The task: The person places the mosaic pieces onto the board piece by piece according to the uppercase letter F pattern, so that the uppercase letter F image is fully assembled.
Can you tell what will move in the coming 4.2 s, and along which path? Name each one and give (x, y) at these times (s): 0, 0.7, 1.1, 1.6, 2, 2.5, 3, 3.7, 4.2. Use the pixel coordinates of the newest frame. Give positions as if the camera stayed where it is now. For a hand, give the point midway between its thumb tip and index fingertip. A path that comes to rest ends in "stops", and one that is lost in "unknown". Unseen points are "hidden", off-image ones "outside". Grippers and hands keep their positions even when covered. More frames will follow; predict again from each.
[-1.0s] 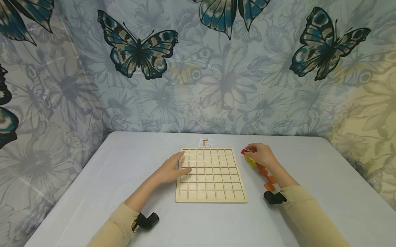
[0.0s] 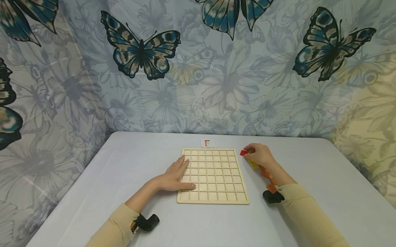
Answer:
red square tile: (243, 152) (241, 151) (231, 152) (219, 153) (210, 157) (204, 159) stops
right hand: (250, 153) (247, 151) (237, 152) (225, 155) (217, 159) (211, 161) (209, 159) (211, 157) (230, 149)

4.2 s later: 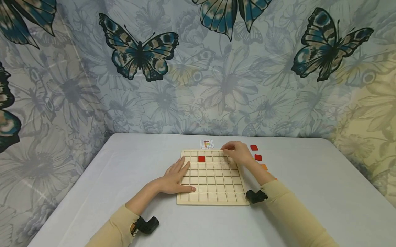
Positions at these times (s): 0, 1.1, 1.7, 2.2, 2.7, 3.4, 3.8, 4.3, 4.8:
red square tile: (254, 148) (252, 148) (250, 149) (248, 150) (238, 148) (219, 154) (213, 158) (211, 159) (209, 159)
right hand: (229, 150) (256, 148) (255, 149) (254, 149) (244, 148) (223, 153) (217, 159) stops

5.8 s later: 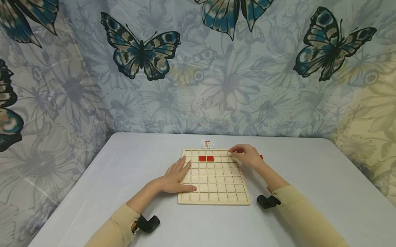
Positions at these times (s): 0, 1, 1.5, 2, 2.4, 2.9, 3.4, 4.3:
red square tile: (261, 157) (259, 156) (257, 157) (256, 156) (250, 156) (242, 156) (231, 157) (219, 158)
right hand: (236, 153) (265, 158) (263, 158) (263, 157) (257, 156) (248, 156) (237, 157) (225, 158)

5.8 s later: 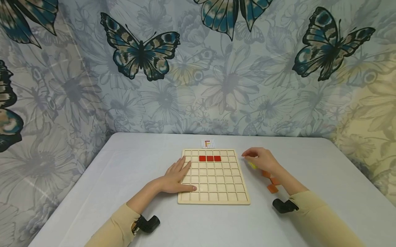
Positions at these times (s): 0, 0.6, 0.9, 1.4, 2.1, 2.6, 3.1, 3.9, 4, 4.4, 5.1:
orange square tile: (263, 167) (263, 167) (263, 166) (261, 166) (260, 164) (252, 163) (239, 164) (221, 166) (220, 166) (212, 166) (204, 165)
right hand: (249, 157) (264, 164) (265, 166) (264, 166) (265, 165) (257, 163) (243, 163) (226, 166) (225, 166) (217, 168) (209, 166)

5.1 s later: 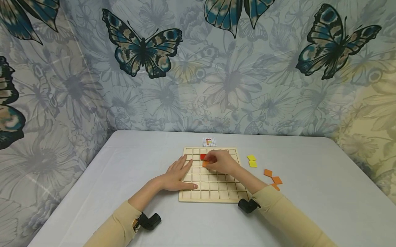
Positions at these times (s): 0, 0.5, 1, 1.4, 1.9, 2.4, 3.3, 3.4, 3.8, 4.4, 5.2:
orange square tile: (268, 173) (268, 173) (268, 173) (268, 173) (268, 173) (267, 173) (258, 171) (256, 171) (249, 171) (234, 172) (218, 172)
right hand: (211, 165) (211, 163) (212, 163) (224, 162) (251, 166) (268, 173) (262, 171) (261, 171) (255, 170) (238, 171) (222, 173)

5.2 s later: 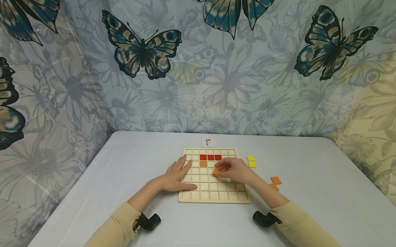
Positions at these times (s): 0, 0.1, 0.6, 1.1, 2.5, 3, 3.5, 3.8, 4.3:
orange square tile: (217, 172) (215, 172) (208, 171) (204, 170) stops
orange square tile: (276, 180) (276, 180) (276, 180) (276, 180) (276, 180) (276, 180) (276, 180) (269, 177) (269, 176)
right hand: (222, 173) (220, 173) (212, 172) (210, 171) (239, 172) (265, 172) (276, 175) stops

